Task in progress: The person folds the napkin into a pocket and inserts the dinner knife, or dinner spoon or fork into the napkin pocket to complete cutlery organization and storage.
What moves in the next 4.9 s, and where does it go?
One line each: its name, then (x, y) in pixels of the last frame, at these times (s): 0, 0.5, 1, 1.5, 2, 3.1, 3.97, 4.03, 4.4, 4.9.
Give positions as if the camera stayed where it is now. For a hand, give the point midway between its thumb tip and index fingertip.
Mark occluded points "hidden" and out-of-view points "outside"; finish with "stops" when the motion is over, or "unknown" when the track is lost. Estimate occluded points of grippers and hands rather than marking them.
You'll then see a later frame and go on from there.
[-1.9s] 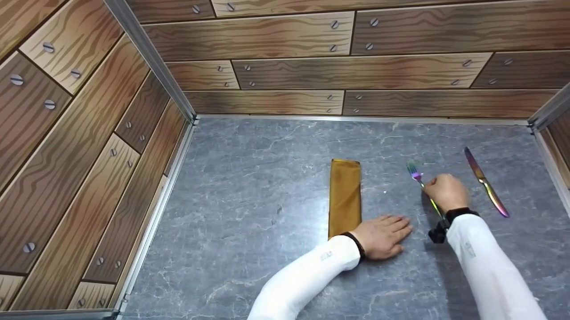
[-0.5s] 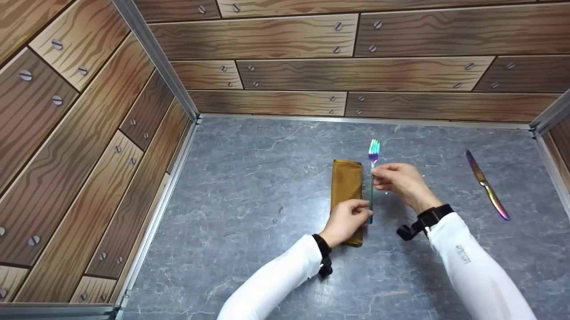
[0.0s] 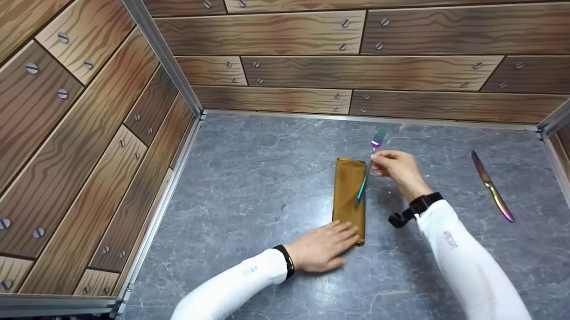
iridescent metal fork: (370, 166) (351, 163) (343, 172) (342, 188) (341, 192) stops
left hand: (359, 248) (355, 259) unknown
right hand: (376, 161) (360, 158) (351, 172) (348, 187) (347, 194) (350, 198) (423, 180) (436, 179) (487, 185) (493, 199)

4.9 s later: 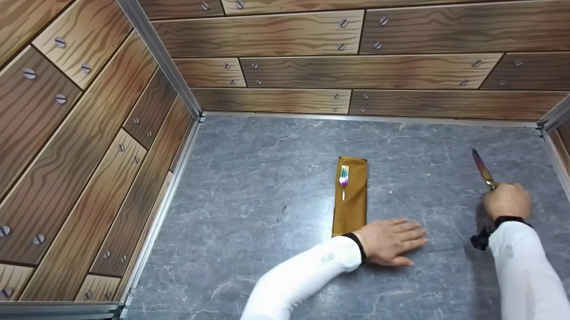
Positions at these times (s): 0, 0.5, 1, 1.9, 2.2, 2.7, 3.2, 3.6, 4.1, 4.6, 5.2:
iridescent dinner knife: (493, 185) (482, 184) (428, 184) (423, 185) (420, 184) (418, 183) (398, 162) (379, 171) (374, 175) (372, 179) (371, 157)
left hand: (424, 253) (421, 249) (416, 249) (410, 245) (408, 243) (403, 236) (387, 210) (382, 206) (379, 214) (372, 223) (362, 257)
right hand: (495, 197) (482, 195) (437, 194) (430, 192) (428, 190) (422, 187) (401, 172) (383, 179) (379, 180) (378, 181) (377, 160)

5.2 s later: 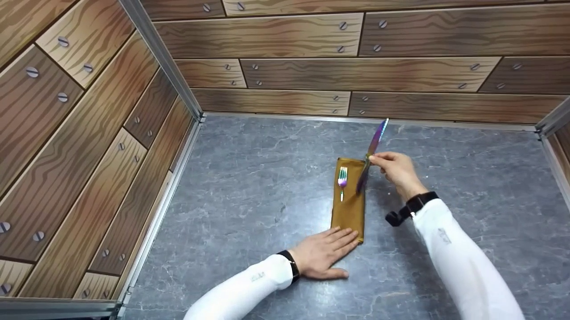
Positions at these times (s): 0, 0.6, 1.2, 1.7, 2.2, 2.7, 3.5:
iridescent dinner knife: (370, 158) (359, 163) (354, 178) (354, 188) (355, 193) stops
right hand: (376, 162) (366, 166) (362, 182) (361, 193) (363, 198) (364, 200) (363, 203)

